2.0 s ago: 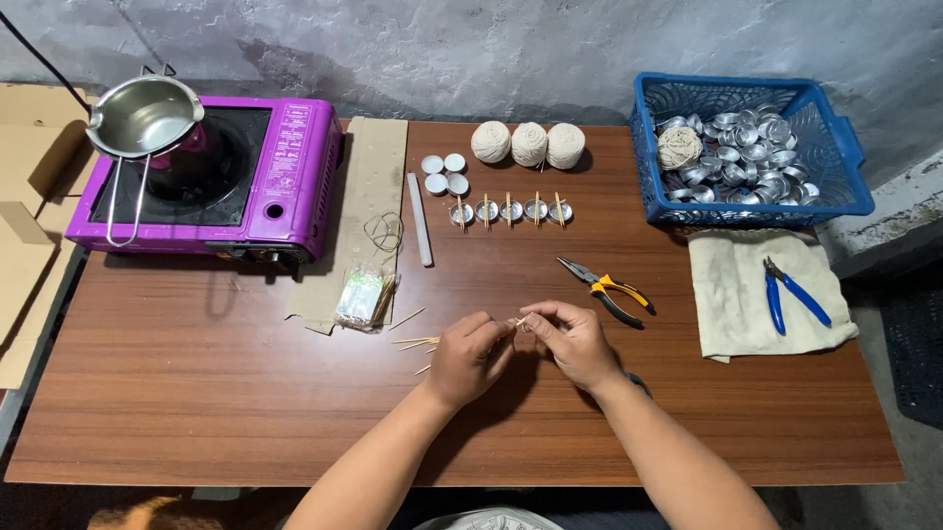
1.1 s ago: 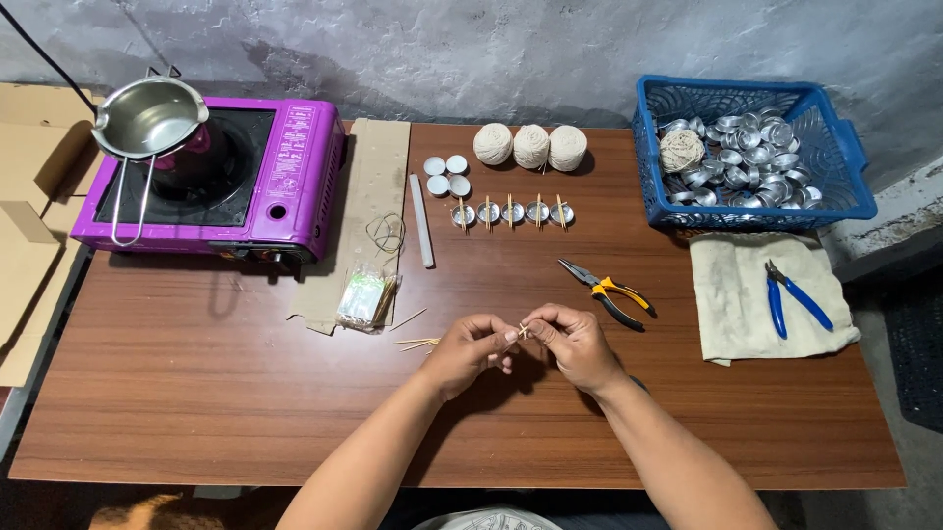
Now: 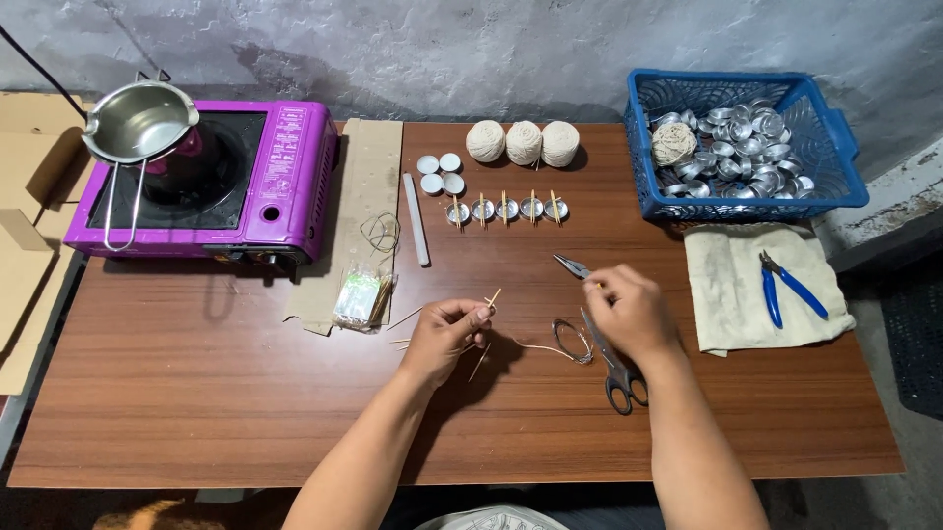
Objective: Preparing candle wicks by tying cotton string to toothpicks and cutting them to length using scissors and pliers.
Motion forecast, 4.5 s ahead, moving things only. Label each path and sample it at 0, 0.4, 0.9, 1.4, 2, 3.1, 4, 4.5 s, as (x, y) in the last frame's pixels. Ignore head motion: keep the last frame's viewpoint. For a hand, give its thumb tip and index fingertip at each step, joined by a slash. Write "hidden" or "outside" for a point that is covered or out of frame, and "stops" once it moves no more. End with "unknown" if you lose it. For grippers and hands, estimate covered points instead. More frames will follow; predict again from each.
toothpicks with cotton wick: (488, 308) (491, 308) (497, 310) (499, 312) (501, 314) (511, 323) (518, 330) (518, 330)
left hand: (490, 309)/(491, 310) (492, 311)/(494, 310) (500, 316)/(500, 315) (500, 316)/(503, 318) (502, 319)/(503, 320) (511, 327)/(509, 323) (511, 334)/(516, 334) (512, 333)/(515, 332)
right hand: (593, 288)/(586, 283) (596, 313)/(583, 296) (569, 302)/(553, 301) (559, 312)/(540, 301) (562, 310)/(555, 287) (548, 318)/(544, 316) (540, 327)/(534, 329) (539, 328)/(534, 329)

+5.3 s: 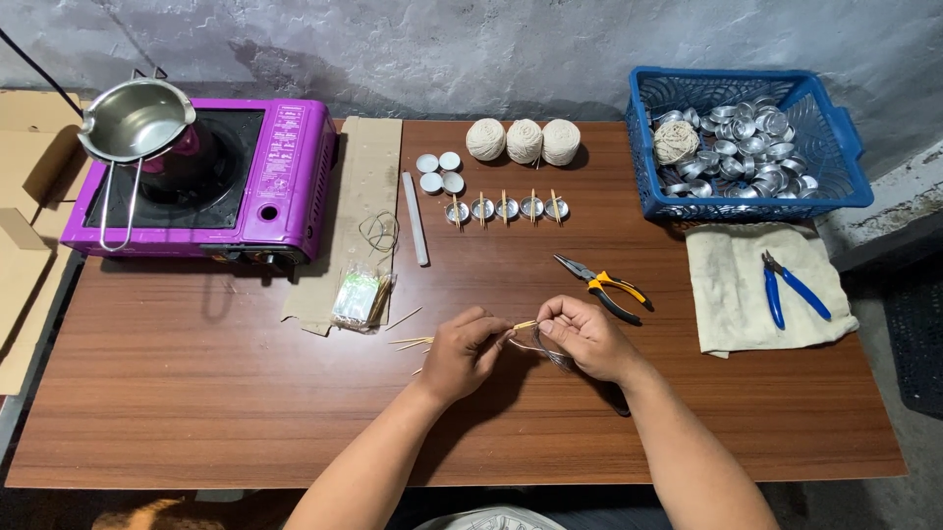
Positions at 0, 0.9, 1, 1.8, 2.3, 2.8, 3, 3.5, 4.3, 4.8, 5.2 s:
black-handled scissors: (613, 387) hidden hidden hidden hidden hidden hidden hidden (611, 364) (617, 361) (567, 389)
right hand: (541, 327)/(535, 329) (539, 323)/(537, 324) (539, 324)/(536, 325) (534, 330)/(532, 329) (530, 333)/(530, 330) (526, 337)/(524, 335) (526, 337)/(524, 334) (526, 333)/(525, 330) (619, 386)/(622, 351) (629, 394)/(631, 357) (569, 437)/(533, 389)

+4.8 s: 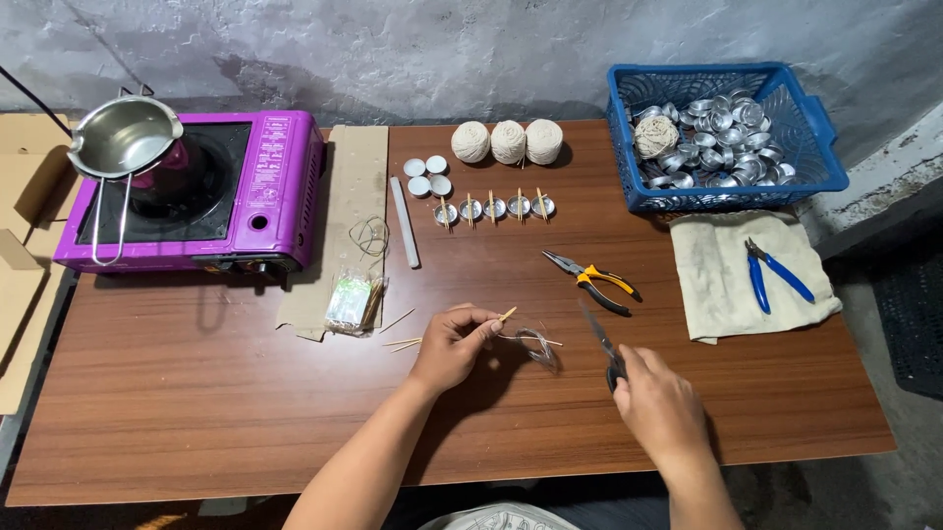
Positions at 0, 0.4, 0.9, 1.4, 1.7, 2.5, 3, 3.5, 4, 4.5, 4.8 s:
black-handled scissors: (609, 352) (557, 379) (530, 379) (528, 380) (533, 376) (626, 357) (606, 351) (604, 347) stops
right hand: (622, 383)/(622, 347) (562, 425)/(526, 382) (524, 396)/(507, 392) (513, 399)/(507, 395) (517, 393)/(513, 392) (608, 394)/(640, 382) (614, 397)/(614, 383) (513, 335)/(508, 319) (506, 329)/(506, 326) (509, 329)/(511, 324) (509, 323)/(516, 324)

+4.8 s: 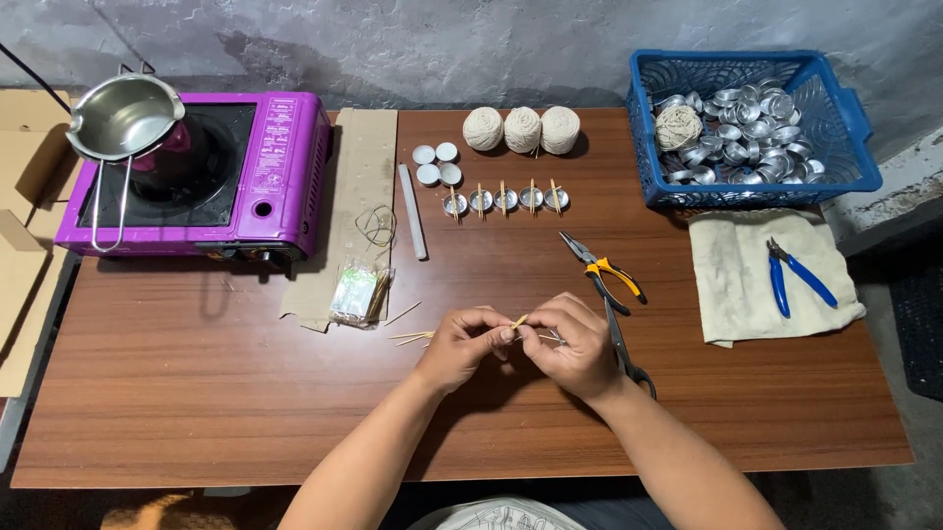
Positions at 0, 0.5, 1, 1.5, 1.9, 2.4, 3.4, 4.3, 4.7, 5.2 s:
toothpicks with cotton wick: (516, 325) (517, 326) (520, 341) (519, 337) (515, 329) (522, 333) (493, 315) (485, 308) stops
yellow and black needle-nose pliers: (597, 266) (597, 266) (597, 266) (597, 266) (597, 266) (597, 266) (601, 258) (553, 309) (570, 309) (548, 309)
left hand: (513, 330)/(516, 328) (515, 331)/(516, 329) (515, 346)/(517, 341) (516, 344)/(517, 341) (515, 337)/(518, 334) (522, 345)/(524, 339) (494, 321)/(495, 320) (484, 310)/(487, 309) stops
right hand: (519, 323)/(526, 324) (524, 321)/(529, 329) (524, 343)/(528, 355) (537, 333)/(531, 339) (517, 336)/(526, 326) (527, 330)/(528, 335) (598, 277)/(612, 244) (548, 319)/(552, 313) (564, 314)/(531, 316) (552, 316)/(557, 318)

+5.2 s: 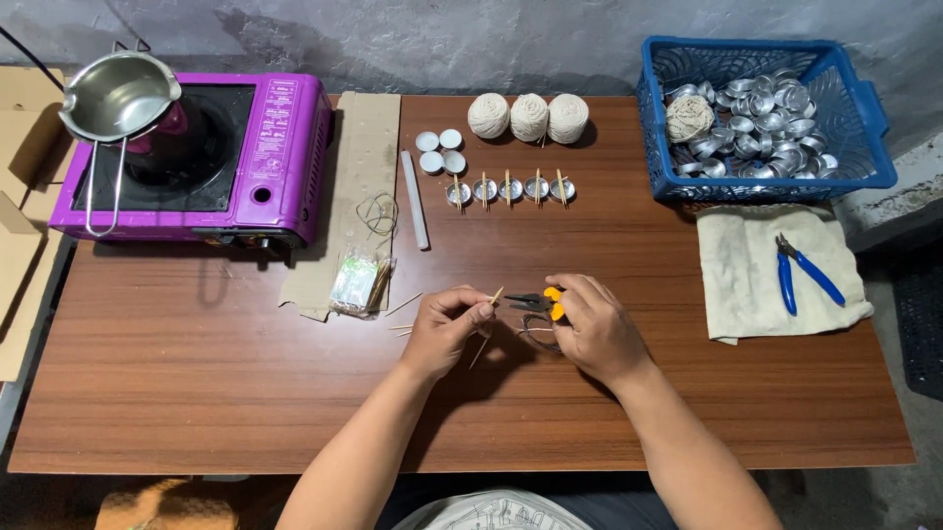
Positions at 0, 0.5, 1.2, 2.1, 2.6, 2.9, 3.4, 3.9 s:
toothpicks with cotton wick: (492, 302) (494, 303) (492, 303) (500, 308) (504, 319) (491, 306) stops
yellow and black needle-nose pliers: (554, 303) (555, 305) (559, 307) (563, 324) (565, 338) (556, 324) (555, 309) (553, 309)
left hand: (491, 305)/(494, 305) (494, 307)/(496, 305) (493, 306)/(496, 305) (499, 312)/(499, 310) (504, 324)/(504, 321) (490, 309)/(492, 309) stops
right hand: (557, 310)/(562, 312) (558, 307)/(566, 314) (558, 306)/(570, 316) (545, 329)/(556, 313) (537, 353)/(552, 373) (541, 337)/(530, 315) (561, 306)/(544, 285) (560, 308)/(546, 289)

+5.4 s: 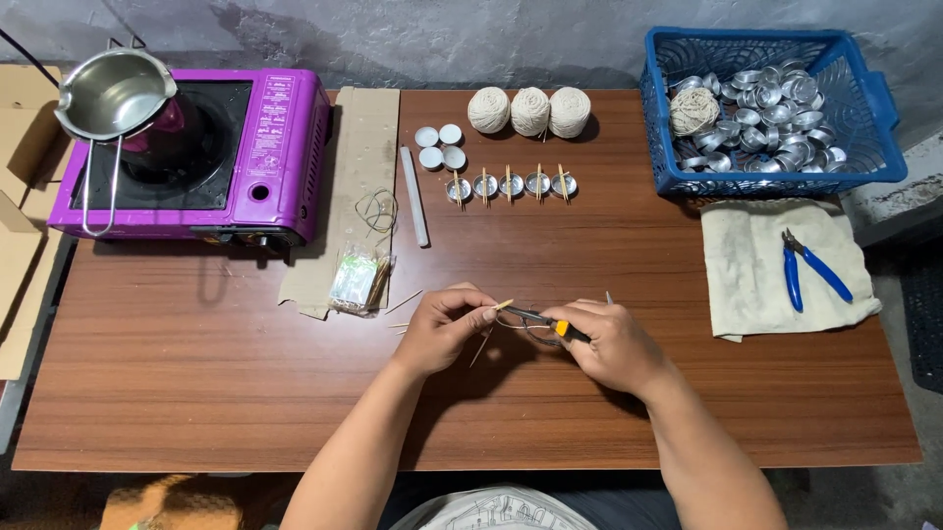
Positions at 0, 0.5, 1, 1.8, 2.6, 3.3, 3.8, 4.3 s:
toothpicks with cotton wick: (498, 306) (500, 336) (490, 317) (492, 300) stops
yellow and black needle-nose pliers: (561, 327) (563, 359) (551, 357) (556, 304) stops
left hand: (497, 309)/(498, 308) (502, 336)/(504, 336) (493, 319)/(494, 320) (491, 304)/(495, 309) stops
right hand: (564, 330)/(544, 317) (549, 381)/(557, 390) (549, 372)/(534, 370) (563, 298)/(544, 284) stops

